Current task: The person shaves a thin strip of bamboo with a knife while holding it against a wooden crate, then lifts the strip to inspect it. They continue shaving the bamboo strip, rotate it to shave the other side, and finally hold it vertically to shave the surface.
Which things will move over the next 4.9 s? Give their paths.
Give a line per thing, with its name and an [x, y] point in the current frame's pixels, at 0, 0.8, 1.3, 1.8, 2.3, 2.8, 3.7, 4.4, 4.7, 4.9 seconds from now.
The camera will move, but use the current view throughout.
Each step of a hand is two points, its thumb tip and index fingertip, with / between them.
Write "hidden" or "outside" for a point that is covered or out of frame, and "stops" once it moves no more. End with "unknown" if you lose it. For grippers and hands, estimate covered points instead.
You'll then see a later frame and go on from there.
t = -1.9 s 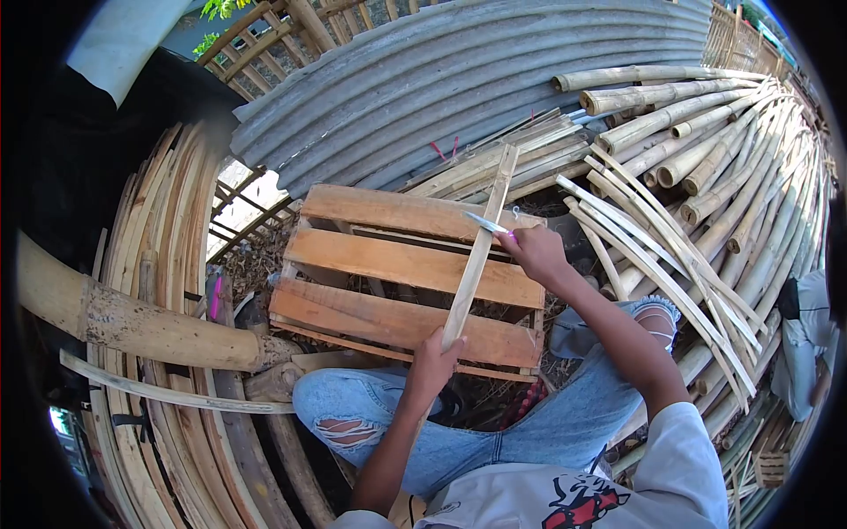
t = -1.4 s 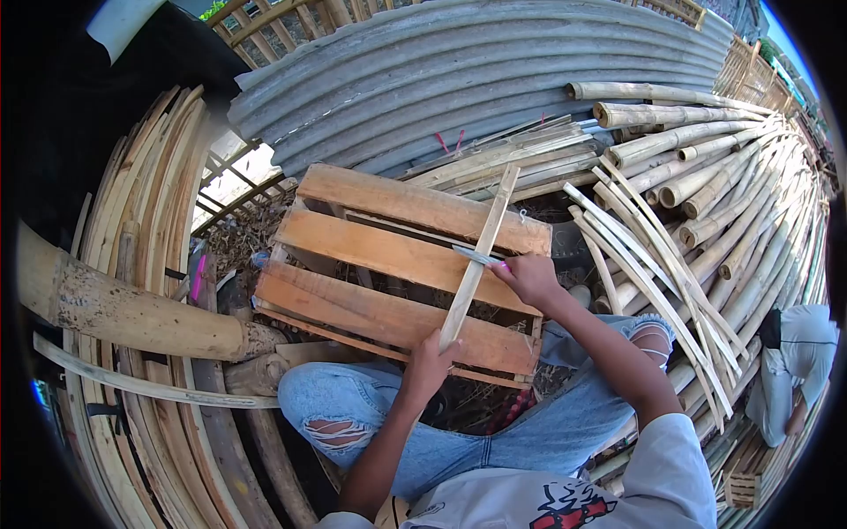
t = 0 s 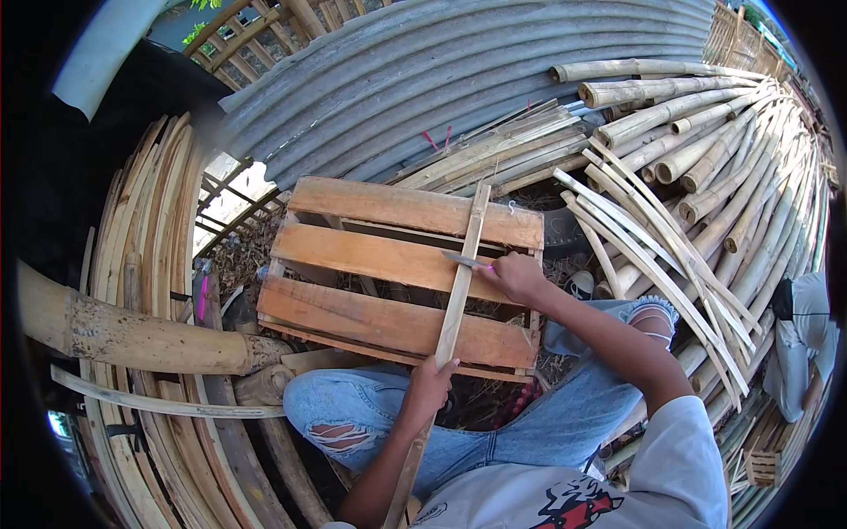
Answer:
long flat bamboo strip: [450, 331] [455, 347] [455, 353] [455, 354] [455, 351] [456, 352] [464, 355] [344, 201] [335, 104] [328, 59]
knife with pink handle: [478, 267] [474, 257] [473, 271] [479, 262] [482, 271] [483, 262] [546, 197] [455, 324] [432, 344] [444, 319]
left hand: [457, 361]/[449, 373] [463, 381]/[454, 394] [463, 384]/[454, 396] [464, 382]/[454, 395] [462, 383]/[450, 395] [460, 385]/[450, 399] [471, 385]/[458, 396] [404, 40]/[380, 65] outside unknown
right hand: [478, 268]/[503, 279] [479, 254]/[506, 264] [474, 277]/[501, 281] [481, 269]/[511, 270] [486, 275]/[508, 276] [491, 261]/[515, 267] [545, 196]/[558, 215] [442, 349]/[441, 357] [413, 391]/[437, 381] [423, 366]/[452, 353]

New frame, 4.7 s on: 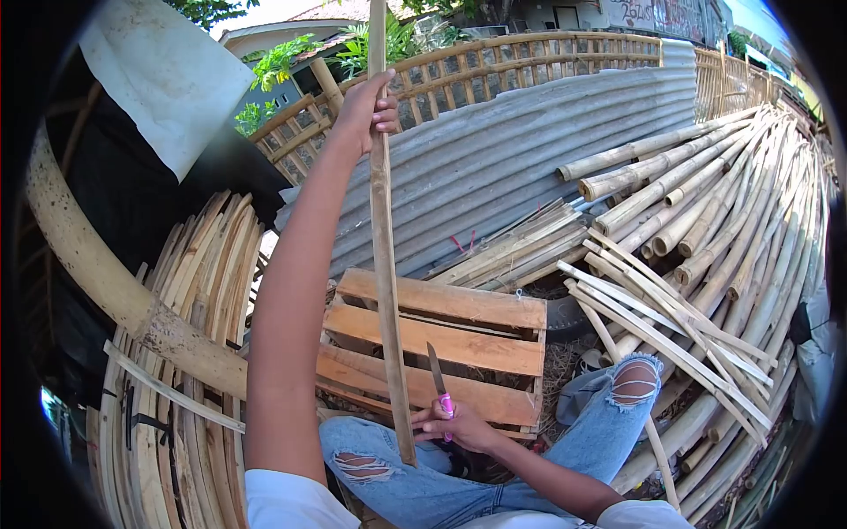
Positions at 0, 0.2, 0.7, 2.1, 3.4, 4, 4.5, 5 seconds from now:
long flat bamboo strip: [381, 218] [377, 191] [395, 177] [413, 166] [432, 239] [440, 217] [438, 214] [410, 220]
knife with pink handle: [442, 390] [452, 372] [477, 359] [499, 261] [461, 241] [483, 261] [506, 252] [504, 253]
left hand: [393, 71]/[384, 91] [364, 40]/[370, 60] [361, 58]/[388, 70] [431, 212]/[422, 214] [387, 251]/[434, 243] [442, 258]/[475, 262] [435, 257]/[457, 252] [360, 94]/[348, 82]
right hand: [424, 425]/[444, 420] [434, 408]/[457, 399] [455, 373]/[464, 370] [470, 282]/[484, 289] [441, 268]/[462, 273] [483, 250]/[477, 269] [502, 250]/[496, 266] [501, 267]/[495, 273]

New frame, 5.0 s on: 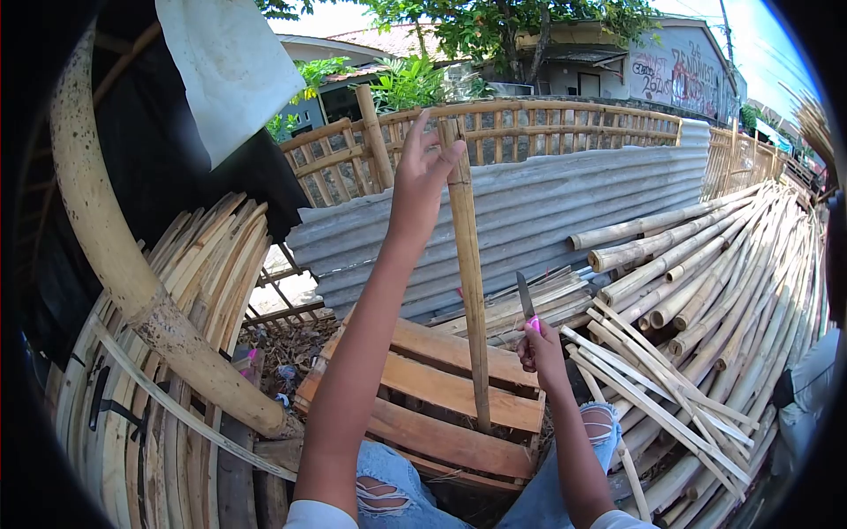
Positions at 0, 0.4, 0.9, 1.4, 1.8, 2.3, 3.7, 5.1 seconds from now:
long flat bamboo strip: [470, 271] [481, 276] [487, 287] [463, 291] [461, 295] [461, 299] [485, 288] [483, 278]
knife with pink handle: [531, 313] [518, 331] [530, 214] [496, 330] [485, 357] [485, 365] [502, 281] [504, 281]
left hand: [453, 138]/[431, 121] [468, 113]/[464, 112] [479, 127]/[478, 129] [463, 146]/[441, 131] [460, 143]/[434, 127] [461, 144]/[437, 126] [494, 149]/[464, 127] [473, 139]/[452, 127]
right hand: [527, 326]/[519, 330] [523, 342]/[510, 349] [549, 216]/[544, 225] [507, 348]/[508, 325] [492, 375]/[495, 352] [490, 389]/[497, 363] [510, 331]/[522, 294] [512, 354]/[524, 300]

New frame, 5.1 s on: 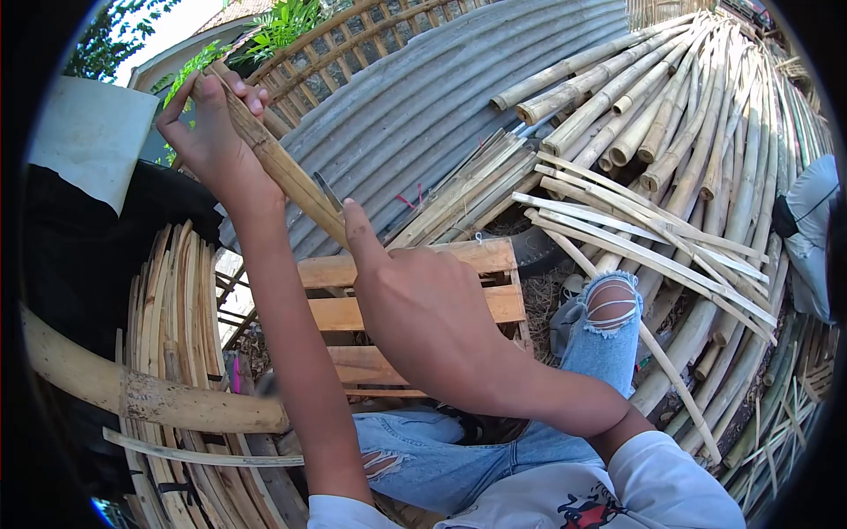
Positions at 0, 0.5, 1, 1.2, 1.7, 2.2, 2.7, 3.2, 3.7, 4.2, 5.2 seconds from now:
long flat bamboo strip: [315, 205] [318, 210] [337, 231] [336, 232] [349, 233] [361, 234] [364, 216] [363, 219] [349, 220] [322, 216] [307, 212]
knife with pink handle: [332, 198] [345, 209] [376, 219] [446, 300] [445, 290] [420, 258] [375, 181] [385, 193] [390, 230] [423, 273] [430, 308]
left hand: [208, 80]/[197, 81] [212, 83]/[196, 84] [223, 50]/[217, 52] [218, 48]/[219, 47] [232, 37]/[228, 36] [246, 26]/[242, 26] [250, 20]/[238, 19] [241, 25]/[231, 23] [237, 57]/[214, 59] [225, 66]/[209, 61] [242, 152]/[302, 121]
right hand: [385, 281]/[375, 207] [393, 291]/[378, 226] [414, 290]/[402, 223] [462, 326]/[453, 287] [457, 313]/[453, 278] [439, 291]/[432, 225] [419, 270]/[416, 198] [425, 285]/[417, 221] [422, 300]/[415, 241] [448, 315]/[439, 269] [447, 331]/[438, 304]

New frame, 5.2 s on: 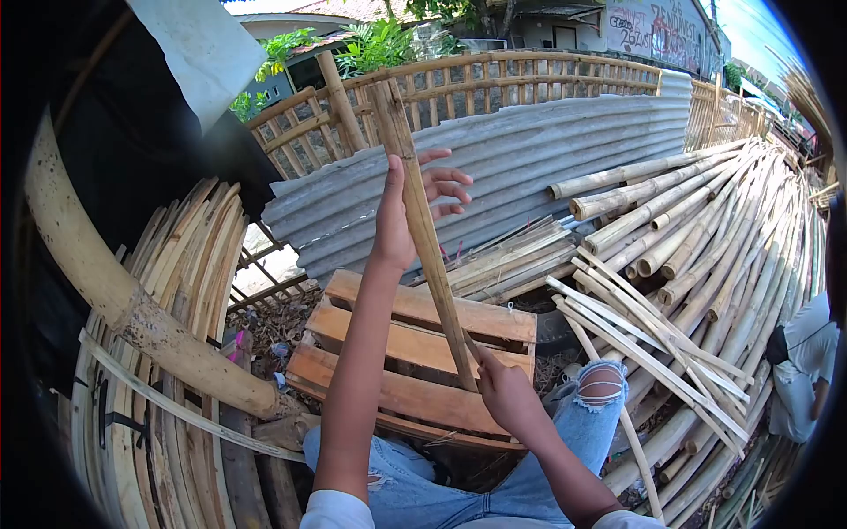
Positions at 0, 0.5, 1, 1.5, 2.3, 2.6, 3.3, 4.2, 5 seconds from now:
long flat bamboo strip: [423, 231] [433, 245] [448, 252] [463, 268] [468, 268] [480, 273] [465, 281] [472, 314] [465, 312]
knife with pink handle: [474, 349] [467, 353] [472, 356] [479, 321] [480, 345] [480, 332] [472, 337] [496, 368] [492, 375]
left hand: [392, 156]/[445, 155] [392, 184]/[427, 213] [429, 185]/[434, 211] [455, 188]/[453, 213] [452, 189]/[453, 216] [456, 188]/[460, 215] [437, 185]/[441, 211] [483, 189]/[479, 202] [467, 180]/[468, 200]
right hand: [484, 372]/[480, 348] [476, 388]/[482, 354] [476, 383]/[483, 351] [483, 366]/[493, 332] [485, 390]/[494, 350] [477, 381]/[487, 339] [471, 378]/[481, 340] [494, 375]/[500, 350] [491, 380]/[496, 354]

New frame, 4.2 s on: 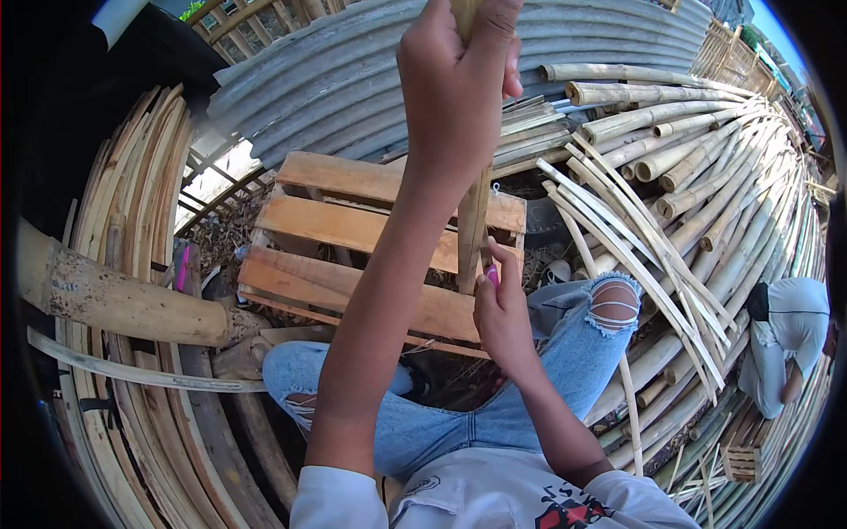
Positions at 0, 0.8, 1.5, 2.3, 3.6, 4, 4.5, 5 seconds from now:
long flat bamboo strip: [476, 192] [460, 188] [468, 163] [456, 169] [427, 214] [418, 199] [447, 148] [474, 156]
knife with pink handle: [488, 267] [485, 277] [473, 216] [475, 221] [472, 283] [470, 296] [473, 302] [487, 240]
left hand: outside/[496, 12] outside/[473, 13] outside/[454, 28] outside/[440, 23] outside/[457, 19] outside/[442, 18] outside/[435, 19] outside/[481, 26]
right hand: [486, 277]/[494, 243] [483, 284]/[489, 250] [472, 264]/[482, 221] [465, 244]/[473, 203] [468, 289]/[469, 252] [470, 308]/[474, 274] [471, 301]/[478, 273] [484, 260]/[497, 211]

